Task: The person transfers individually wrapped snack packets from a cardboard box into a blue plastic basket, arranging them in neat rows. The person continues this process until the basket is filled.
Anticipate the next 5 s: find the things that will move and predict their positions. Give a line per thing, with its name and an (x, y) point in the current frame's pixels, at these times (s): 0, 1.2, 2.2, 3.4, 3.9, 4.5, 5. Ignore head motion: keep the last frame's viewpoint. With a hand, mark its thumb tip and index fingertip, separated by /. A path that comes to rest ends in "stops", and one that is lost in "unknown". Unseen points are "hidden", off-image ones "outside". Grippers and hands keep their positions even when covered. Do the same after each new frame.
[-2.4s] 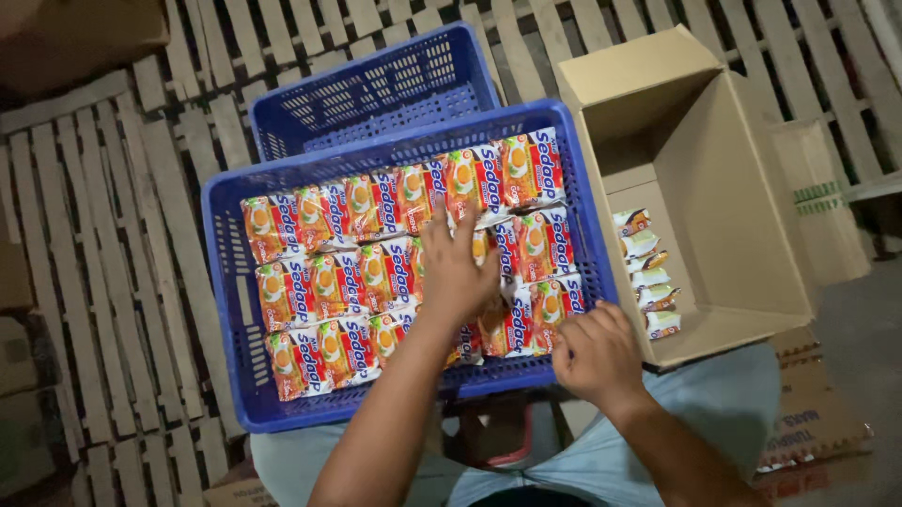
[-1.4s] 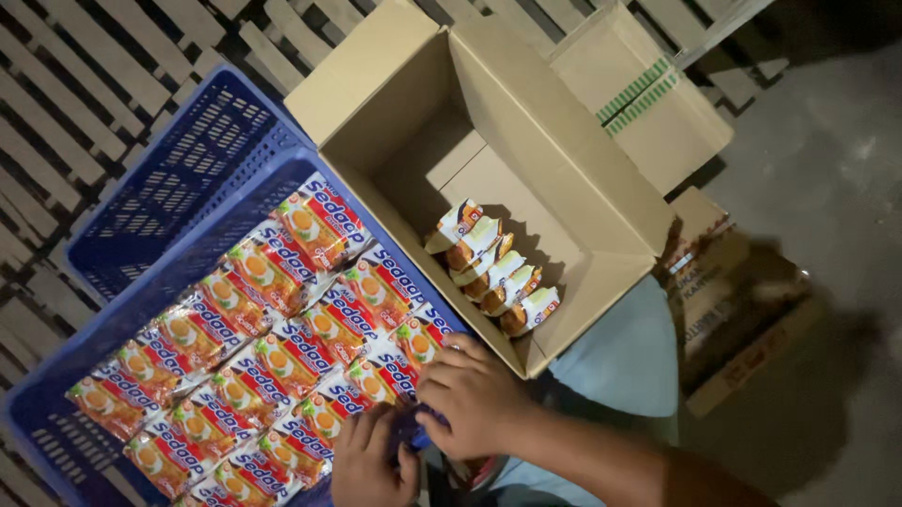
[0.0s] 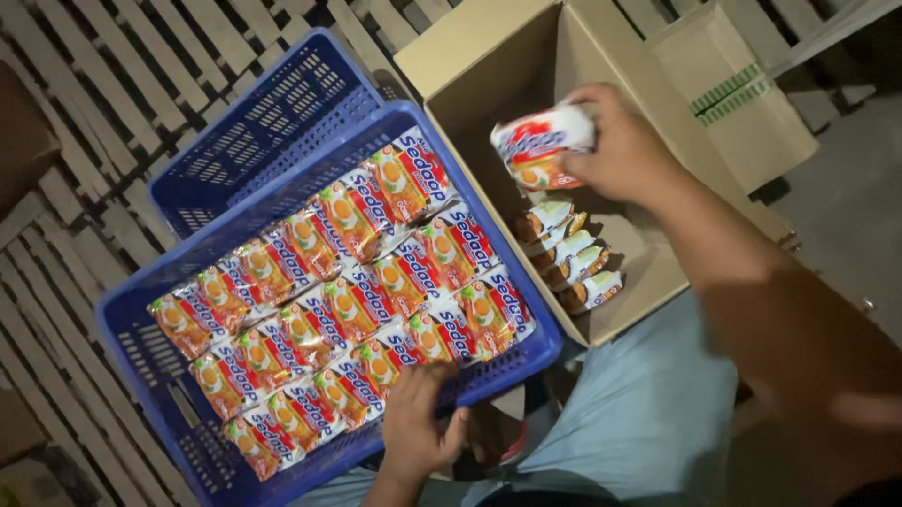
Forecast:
red and white Sedaap noodle packet: (543, 146) (351, 404) (292, 254) (303, 250) stops
left hand: (466, 406)/(460, 368) (357, 437)/(309, 416) (318, 288)/(304, 253) (424, 404)/(421, 383) (428, 431)/(430, 396) (421, 425)/(428, 388) (424, 422)/(428, 392)
right hand: (567, 164)/(568, 104) (501, 330)/(506, 315) (487, 335)/(496, 341) (488, 339)/(498, 335) (501, 342)/(504, 351) (512, 380)/(515, 388) (553, 236)/(523, 220)

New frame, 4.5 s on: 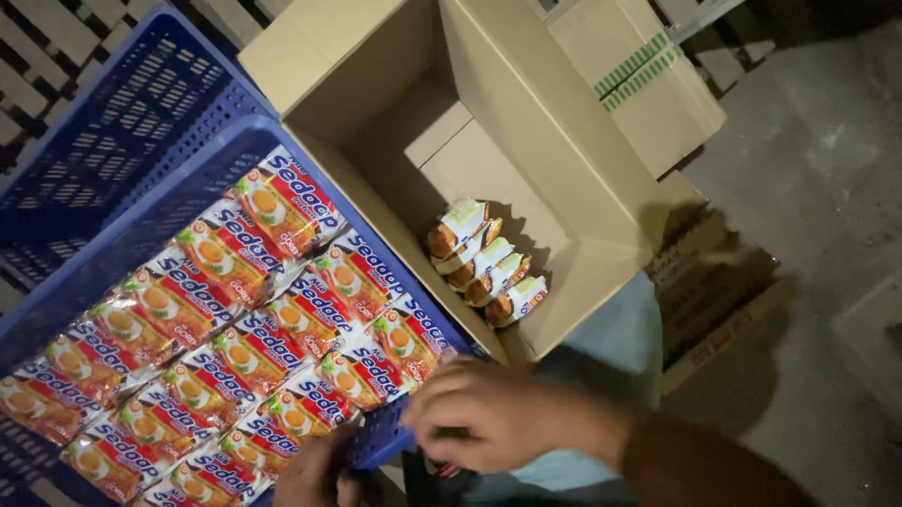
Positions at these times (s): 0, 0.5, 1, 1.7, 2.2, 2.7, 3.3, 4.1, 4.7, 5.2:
red and white Sedaap noodle packet: (459, 227) (450, 238) (429, 204) (497, 323) (385, 496) (319, 483) (74, 425) (116, 332) stops
left hand: (351, 471)/(356, 425) (354, 467)/(356, 431) (356, 470)/(358, 434) (355, 460)/(355, 431) outside outside/(246, 488) (110, 457)/(16, 430) (169, 351)/(125, 329) (272, 434)/(227, 408) (384, 422)/(372, 415)
right hand: (425, 447)/(432, 450) (471, 241)/(438, 225) (441, 216)/(434, 189) (535, 357)/(528, 285) outside/(431, 435) (417, 500)/(382, 419) (405, 387)/(403, 370) (406, 386)/(402, 369) (399, 391)/(400, 368) (396, 408)/(401, 390)

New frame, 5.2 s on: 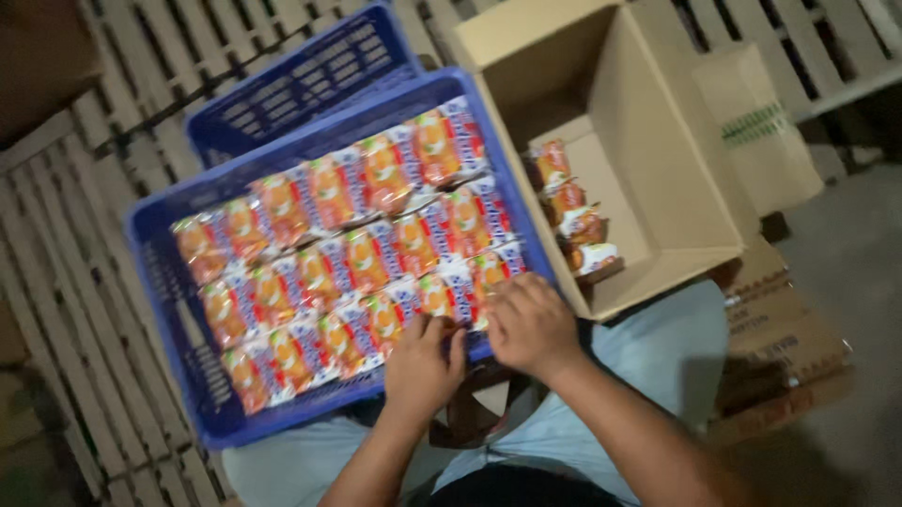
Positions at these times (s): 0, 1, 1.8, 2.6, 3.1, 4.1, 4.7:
red and white Sedaap noodle packet: (582, 227) (553, 210) (627, 227) (446, 356) (342, 326) (238, 231) (232, 224)
left hand: (464, 334)/(453, 329) (442, 356)/(438, 355) (467, 370)/(453, 343) (428, 393)/(406, 344) (317, 357)/(289, 323) (259, 263)/(228, 231) (265, 262)/(210, 230)
right hand: (486, 314)/(492, 305) (578, 234)/(570, 227) (639, 255)/(676, 223) (455, 406)/(474, 352) (489, 309)/(501, 293) (501, 310)/(508, 308) (501, 309)/(508, 306)

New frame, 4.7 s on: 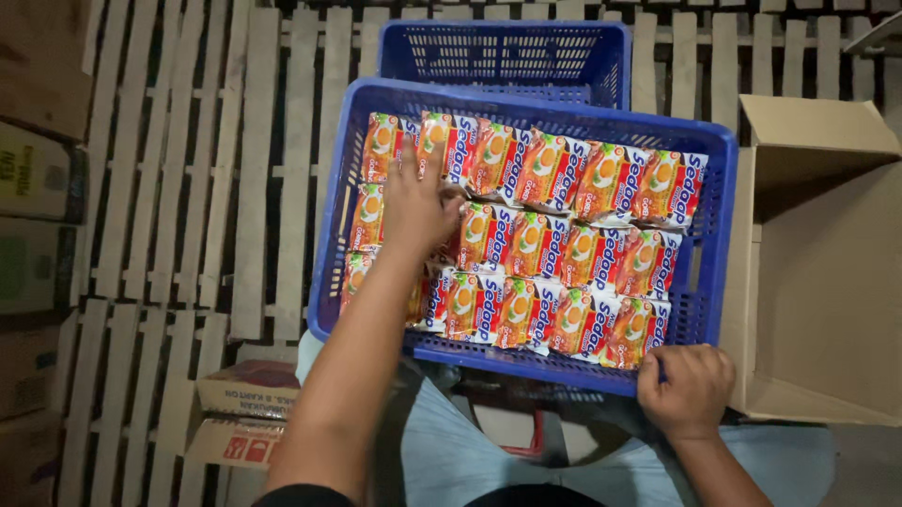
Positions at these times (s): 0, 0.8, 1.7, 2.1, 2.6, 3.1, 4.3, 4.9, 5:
red and white Sedaap noodle packet: (732, 292) (732, 292) (732, 292) (685, 293) (740, 283) (825, 352) (520, 298) (376, 143) (381, 134)
left hand: (460, 198)/(438, 143) (573, 354)/(570, 332) (566, 354)/(562, 342) (568, 355)/(562, 337) (574, 355)/(564, 336) (576, 358)/(566, 340) (498, 324)/(472, 264) (353, 162)/(347, 122) (368, 153)/(369, 130)
right hand: (650, 360)/(655, 360) (649, 357)/(652, 358) (822, 343)/(828, 365) (702, 298)/(694, 284) (755, 306)/(752, 277) (843, 395)/(880, 376) (647, 365)/(663, 340) (624, 374)/(627, 366) (626, 372)/(629, 365)

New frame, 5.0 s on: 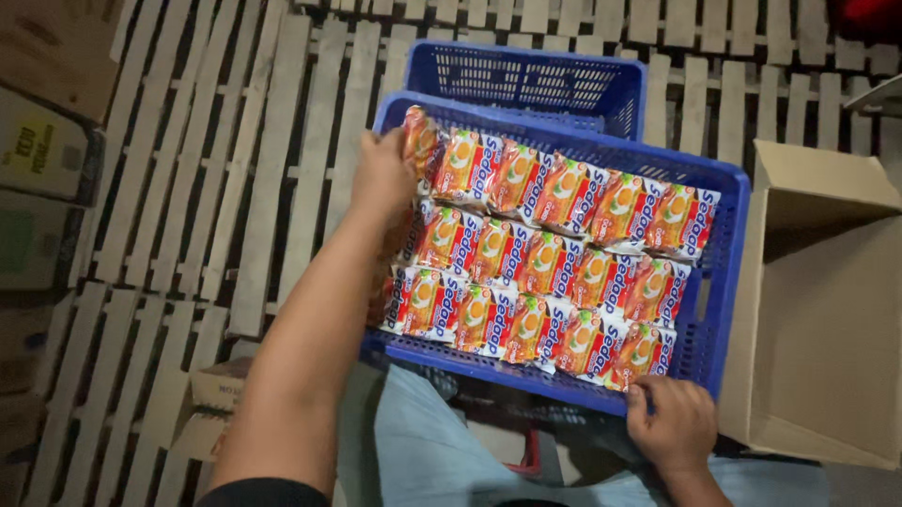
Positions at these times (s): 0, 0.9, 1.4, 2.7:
left hand: (405, 160)/(407, 139) (420, 181)/(430, 151) (557, 347)/(554, 321) (596, 375)/(590, 371)
right hand: (635, 391)/(638, 385) (636, 386)/(641, 392) (634, 385)/(639, 384) (705, 434)/(706, 436)

